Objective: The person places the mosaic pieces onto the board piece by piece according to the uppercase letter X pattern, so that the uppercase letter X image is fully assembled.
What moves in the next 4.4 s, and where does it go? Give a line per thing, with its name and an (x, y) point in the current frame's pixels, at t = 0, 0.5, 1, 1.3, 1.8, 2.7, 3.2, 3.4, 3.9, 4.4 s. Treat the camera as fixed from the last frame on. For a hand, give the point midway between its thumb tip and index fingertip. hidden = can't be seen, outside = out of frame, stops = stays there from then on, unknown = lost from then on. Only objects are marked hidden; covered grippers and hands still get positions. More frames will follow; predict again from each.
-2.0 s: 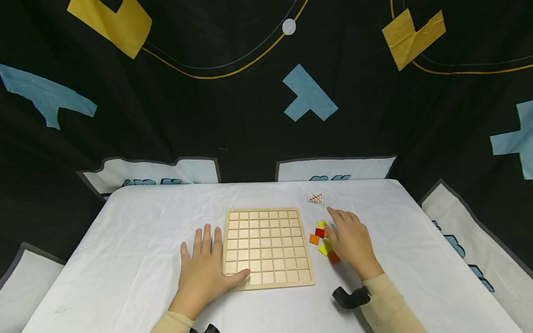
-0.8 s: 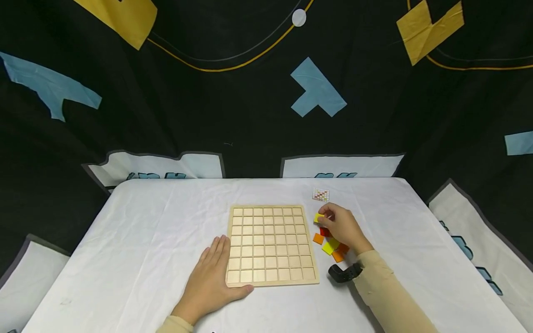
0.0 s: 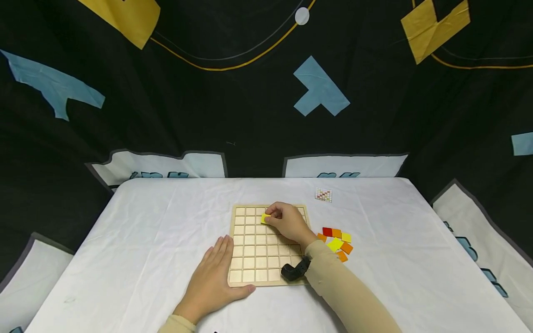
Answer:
yellow square tile: (266, 218) (249, 220) stops
yellow square tile: (346, 237) (346, 237) (346, 237) (346, 237) (346, 237) (346, 236) (344, 227) (325, 224) (271, 228) (263, 226)
right hand: (259, 216) (244, 218) (243, 218) (243, 218) (252, 219) (335, 235) (333, 227) (315, 222) (263, 227) (254, 224)

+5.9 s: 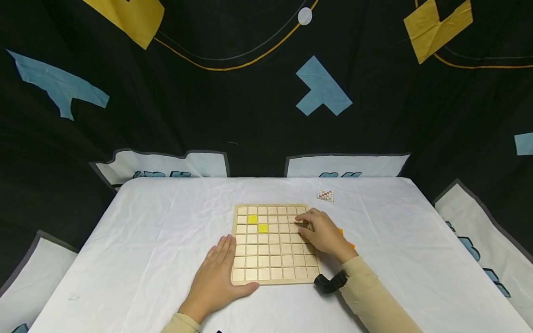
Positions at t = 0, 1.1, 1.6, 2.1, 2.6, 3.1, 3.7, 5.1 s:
red square tile: hidden (327, 223) (286, 231) (274, 236) stops
yellow square tile: (332, 248) (332, 248) (332, 248) (332, 248) (332, 248) (333, 248) (334, 248) (286, 247)
right hand: (290, 223) (320, 223) (280, 228) (267, 233) (268, 239) (294, 239) (324, 248) (278, 246)

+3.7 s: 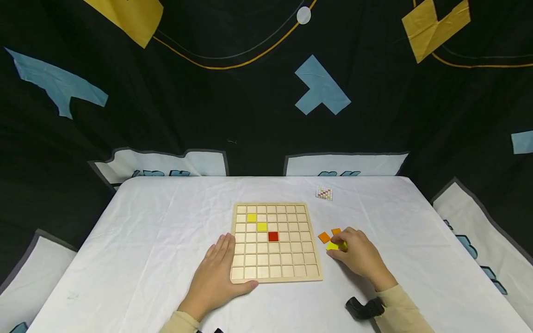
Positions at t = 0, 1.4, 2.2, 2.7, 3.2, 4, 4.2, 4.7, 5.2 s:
yellow square tile: (332, 246) (285, 245) stops
yellow square tile: (343, 246) (343, 246) (343, 244) (343, 242) (323, 241) (299, 256) stops
right hand: (323, 246) (276, 245) (304, 241) (337, 244) (318, 241) (291, 255) (291, 258) (298, 249) (328, 231)

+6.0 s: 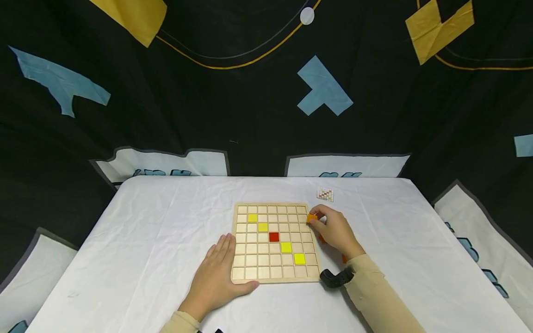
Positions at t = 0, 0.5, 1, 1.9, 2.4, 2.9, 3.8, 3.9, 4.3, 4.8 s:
orange square tile: (311, 218) (295, 216) stops
orange square tile: (321, 239) hidden hidden (324, 238) (319, 227) (288, 226) (283, 227) stops
right hand: (302, 217) (285, 216) (284, 216) (315, 236) (308, 226) (278, 225) (283, 228) (290, 230) (327, 236) (343, 250)

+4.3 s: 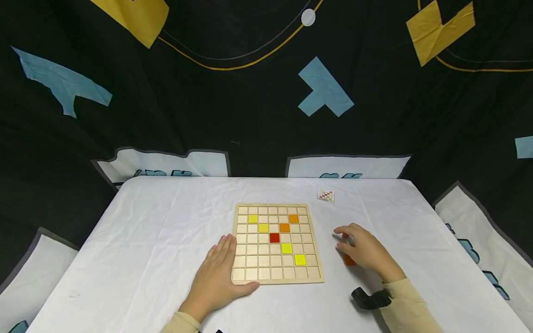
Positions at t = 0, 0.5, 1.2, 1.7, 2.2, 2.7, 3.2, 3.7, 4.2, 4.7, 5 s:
orange square tile: (355, 250) (354, 250) (326, 240) (287, 240) (264, 247) stops
orange square tile: (349, 261) (349, 261) (349, 261) (349, 261) (349, 261) (349, 261) (349, 261) (349, 260) (348, 259) (346, 257) (329, 251)
right hand: (327, 237) (344, 251) (318, 237) (278, 240) (255, 245) (255, 247) (272, 250) (319, 247) (341, 257) (339, 254) (322, 247)

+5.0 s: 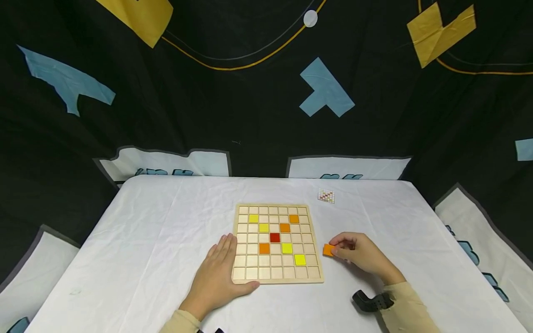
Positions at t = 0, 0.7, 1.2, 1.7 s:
orange square tile: (329, 251) (277, 250) (258, 257) hidden
right hand: (322, 247) (271, 248) (253, 254) unknown

